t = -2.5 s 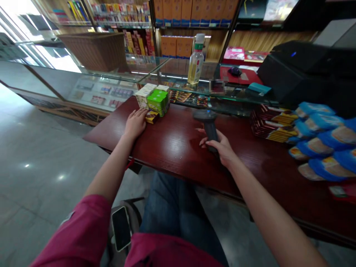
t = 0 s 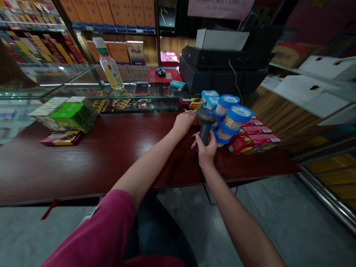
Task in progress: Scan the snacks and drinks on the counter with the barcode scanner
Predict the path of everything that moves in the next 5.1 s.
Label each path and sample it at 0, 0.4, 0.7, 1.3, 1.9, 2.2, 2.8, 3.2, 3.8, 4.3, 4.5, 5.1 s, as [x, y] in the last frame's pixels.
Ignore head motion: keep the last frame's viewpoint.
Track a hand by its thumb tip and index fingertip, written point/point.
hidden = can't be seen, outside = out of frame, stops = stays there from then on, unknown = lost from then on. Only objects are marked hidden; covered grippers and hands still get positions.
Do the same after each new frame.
black barcode scanner: [205, 125] [193, 128] [136, 133] [109, 135] [128, 134] [127, 133] [148, 129] [205, 126] [196, 127] [127, 133] [124, 134] [146, 126]
yellow and maroon snack packet: [62, 136] [62, 136] [62, 136] [83, 140] [121, 114] [120, 115] [123, 116] [186, 109] hidden hidden hidden hidden
yellow and maroon snack packet: hidden hidden hidden [63, 139] [63, 139] [63, 139] [63, 139] [63, 139] [63, 139] [67, 139] [73, 140] [114, 126]
left hand: [191, 118]/[196, 115] [157, 128]/[168, 116] [70, 139]/[78, 122] [69, 148]/[77, 140] [116, 118]/[118, 113] [115, 118]/[116, 114] [119, 120]/[120, 115] [179, 117]/[186, 111] [167, 127]/[176, 116] [72, 144]/[65, 134] [78, 146]/[77, 138] [114, 129]/[116, 122]
right hand: [195, 133]/[201, 132] [184, 140]/[187, 133] [133, 147]/[135, 140] [106, 147]/[108, 143] [123, 145]/[130, 143] [122, 146]/[129, 143] [142, 141]/[149, 138] [193, 135]/[201, 133] [186, 137]/[192, 136] [123, 144]/[129, 140] [120, 145]/[126, 141] [143, 136]/[146, 134]

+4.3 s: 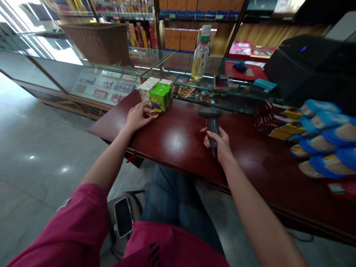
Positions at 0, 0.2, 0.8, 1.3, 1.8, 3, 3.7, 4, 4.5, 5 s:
black barcode scanner: [212, 123] [208, 123] [231, 122] [228, 125] [228, 125] [318, 142] [211, 120] [221, 117] [220, 118] [223, 118]
yellow and maroon snack packet: [152, 112] [155, 115] [192, 113] [208, 108] [206, 107] [284, 116] hidden hidden hidden hidden
green drink carton: [159, 99] [159, 99] [159, 99] [159, 99] [159, 99] [159, 99] [161, 94] [184, 109] [190, 98] [196, 100]
left hand: [155, 118]/[152, 108] [158, 120]/[157, 113] [192, 115]/[194, 110] [207, 108]/[206, 106] [207, 108]/[206, 106] [264, 130]/[279, 125] [170, 107]/[170, 91] [185, 108]/[177, 89] [188, 96]/[189, 99] [193, 98]/[193, 100]
right hand: [207, 132]/[209, 130] [203, 132]/[205, 130] [225, 131]/[226, 129] [222, 133]/[223, 130] [222, 134]/[223, 130] [277, 150]/[286, 136] [208, 128]/[208, 126] [218, 126]/[217, 125] [217, 126]/[215, 127] [221, 126]/[219, 128]

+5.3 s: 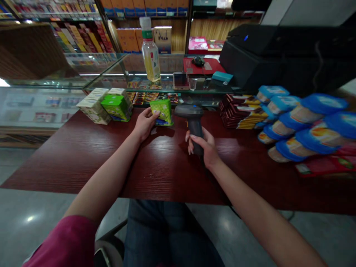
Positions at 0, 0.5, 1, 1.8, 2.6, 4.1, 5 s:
black barcode scanner: [194, 122] [254, 134] [301, 139] [193, 127] [182, 124] [313, 154] [251, 143]
green drink carton: [161, 113] [214, 130] [251, 125] [254, 124] stops
green drink carton: [114, 108] [114, 108] [114, 108] [113, 108] [146, 111] [235, 139] [261, 129]
left hand: [162, 112]/[159, 109] [211, 134]/[207, 123] [243, 130]/[238, 127] [125, 109]/[108, 95] [145, 113]/[143, 114] [223, 146]/[223, 137] [198, 127]/[197, 125]
right hand: [191, 135]/[191, 133] [241, 149]/[244, 141] [276, 150]/[280, 147] [188, 142]/[189, 131] [182, 129]/[178, 132] [278, 163]/[285, 160] [242, 155]/[242, 151]

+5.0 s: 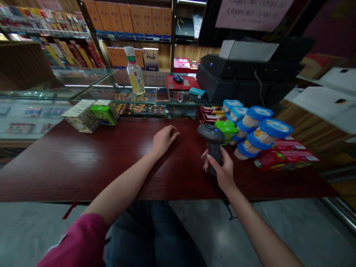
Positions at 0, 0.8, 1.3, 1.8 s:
black barcode scanner: [213, 143] [163, 129] stops
green drink carton: [104, 114] [119, 117] [129, 119] [134, 119]
left hand: [177, 133]/[176, 131] [119, 120]/[111, 110] [130, 122]/[124, 118] [133, 121]/[130, 118]
right hand: [206, 153]/[209, 150] [160, 135]/[163, 134] [160, 135]/[162, 136] [161, 135]/[163, 140]

